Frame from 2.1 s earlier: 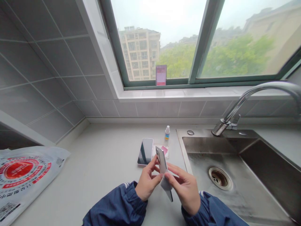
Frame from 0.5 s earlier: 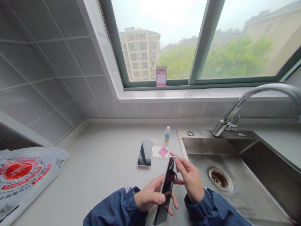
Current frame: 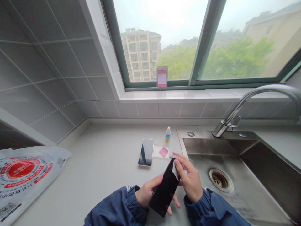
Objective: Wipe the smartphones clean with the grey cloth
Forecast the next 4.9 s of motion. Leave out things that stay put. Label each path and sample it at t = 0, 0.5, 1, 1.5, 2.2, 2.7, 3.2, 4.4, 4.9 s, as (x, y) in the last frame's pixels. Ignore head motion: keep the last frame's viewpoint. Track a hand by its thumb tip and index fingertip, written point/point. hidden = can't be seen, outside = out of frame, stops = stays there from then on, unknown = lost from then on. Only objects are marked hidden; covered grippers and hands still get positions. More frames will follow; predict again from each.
large smartphone with silver back: (165, 188) (164, 191) (163, 189) (162, 182) (164, 191) (162, 183) (161, 180) (161, 185) (161, 185)
grey cloth: (175, 167) (170, 172) (169, 167) (173, 168) (172, 170) (175, 166) (175, 163) stops
left hand: (163, 172)/(182, 181) (166, 176)/(177, 171) (163, 173)/(175, 168) (160, 170)/(171, 163) (165, 176)/(176, 169) (159, 169)/(170, 161) (157, 164)/(166, 161) (159, 167)/(171, 171) (159, 167)/(171, 169)
right hand: (177, 162)/(172, 156) (172, 169)/(167, 163) (172, 170)/(166, 158) (177, 164)/(173, 155) (176, 167)/(171, 158) (178, 162)/(175, 158) (177, 159)/(174, 154) (178, 159)/(173, 157) (177, 158)/(169, 155)

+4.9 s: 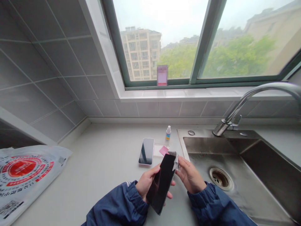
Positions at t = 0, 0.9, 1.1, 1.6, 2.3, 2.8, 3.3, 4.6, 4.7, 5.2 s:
grey cloth: (175, 161) (179, 156) (177, 158) (176, 160) (174, 161) (174, 162) (174, 163) (181, 164) (181, 165) (185, 154)
right hand: (177, 157)/(170, 154) (180, 155)/(175, 153) (180, 157)/(174, 153) (179, 157)/(174, 153) (177, 158)/(173, 156) (175, 159)/(171, 159) (175, 161)/(173, 170) (179, 155)/(177, 169) (178, 156)/(176, 169) (181, 155)/(177, 151)

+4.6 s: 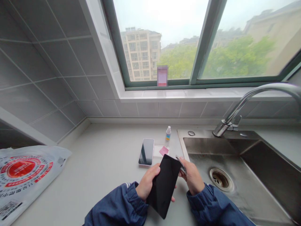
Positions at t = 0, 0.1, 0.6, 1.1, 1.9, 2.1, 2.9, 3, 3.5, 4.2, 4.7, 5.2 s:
large smartphone with silver back: (164, 185) (164, 184) (164, 187) (163, 186) (163, 186) (163, 189) (162, 185) (161, 184) (159, 165) (161, 166) (164, 163) (165, 164)
grey cloth: (181, 165) (181, 166) (185, 155) (176, 157) (176, 158) (172, 160) (175, 160) (175, 160) (177, 171) (176, 182) (179, 182) (182, 185)
left hand: (161, 167)/(169, 165) (160, 166)/(169, 165) (162, 168)/(170, 167) (160, 167)/(170, 165) (161, 168)/(169, 166) (162, 169)/(171, 167) (161, 166)/(169, 166) (160, 165)/(168, 164) (152, 158)/(157, 151) (155, 163)/(158, 150) (149, 159)/(153, 155) (151, 157)/(144, 145)
right hand: (179, 156)/(177, 170) (178, 157)/(176, 170) (181, 156)/(177, 151) (174, 164)/(170, 154) (178, 159)/(174, 157) (176, 161)/(172, 160) (177, 159)/(173, 160) (178, 158)/(175, 160) (174, 162)/(175, 161) (166, 170)/(166, 170) (169, 166)/(167, 165) (169, 166)/(167, 164)

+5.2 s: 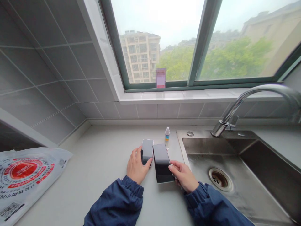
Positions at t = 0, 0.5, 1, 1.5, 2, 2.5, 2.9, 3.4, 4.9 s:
large smartphone with silver back: (163, 163) (163, 163) (164, 161) (163, 161) (164, 163) (161, 159) (160, 154) (164, 153) (164, 153)
smartphone with pale pink edges: (147, 153) (146, 153) (146, 151) (145, 153) (144, 155) (142, 154) (144, 155) (150, 160) (155, 166)
grey cloth: (180, 184) (179, 183) (181, 184) (178, 181) (177, 181) (176, 176) (174, 168) (177, 165) (173, 162)
left hand: (150, 158)/(143, 146) (148, 157)/(137, 146) (145, 154)/(143, 148) (145, 158)/(146, 146) (140, 151)/(148, 148) (138, 149)/(146, 147) (139, 149)/(149, 149) (145, 153)/(158, 154) (150, 160)/(167, 163)
right hand: (167, 166)/(165, 164) (167, 165)/(166, 164) (168, 165)/(168, 162) (168, 164)/(167, 162) (167, 165)/(168, 159) (167, 162)/(168, 154) (167, 158)/(167, 150) (176, 159)/(173, 150) (175, 155)/(176, 153)

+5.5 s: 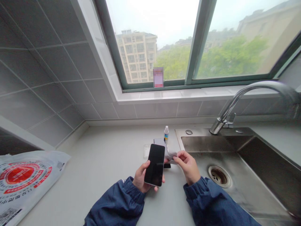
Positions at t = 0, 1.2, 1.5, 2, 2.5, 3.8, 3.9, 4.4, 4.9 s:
smartphone with pale pink edges: (155, 165) (155, 166) (153, 163) (151, 162) (152, 162) (155, 165) (155, 165) (158, 170) (158, 173)
grey cloth: (171, 156) (172, 160) (171, 160) (165, 160) (165, 162) (181, 160) (181, 163) (170, 150) (168, 158)
left hand: (150, 159)/(164, 159) (151, 160)/(164, 165) (150, 159)/(161, 163) (147, 158)/(159, 160) (148, 157)/(159, 160) (151, 160)/(163, 159) (151, 160)/(163, 160) (153, 163)/(165, 163) (155, 165)/(166, 163)
right hand: (173, 156)/(178, 158) (178, 155)/(177, 159) (179, 154)/(180, 157) (171, 161)/(168, 159) (173, 162)/(168, 159) (182, 149)/(183, 147) (181, 150)/(182, 146) (172, 161)/(172, 155) (171, 163)/(169, 163)

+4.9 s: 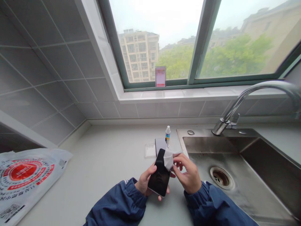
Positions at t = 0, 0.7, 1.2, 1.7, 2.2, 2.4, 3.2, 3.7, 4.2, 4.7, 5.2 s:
smartphone with pale pink edges: (160, 173) (162, 181) (163, 182) (163, 180) (163, 179) (163, 177) (157, 167) (160, 172) (159, 170) (159, 169) (160, 174)
grey cloth: (169, 159) (172, 163) (167, 162) (162, 164) (161, 165) (158, 163) (156, 159) (159, 161) (159, 163) (158, 169) (164, 163)
left hand: (156, 165)/(168, 164) (163, 174)/(171, 164) (166, 178)/(171, 165) unknown
right hand: (173, 164)/(171, 163) (174, 169)/(172, 171) (170, 171)/(168, 172) (166, 184)/(160, 181) (165, 185)/(159, 181) (163, 185)/(155, 176) (166, 176)/(161, 170) (164, 184)/(154, 177) (162, 182)/(157, 179) (160, 191)/(154, 176) (157, 193)/(154, 167)

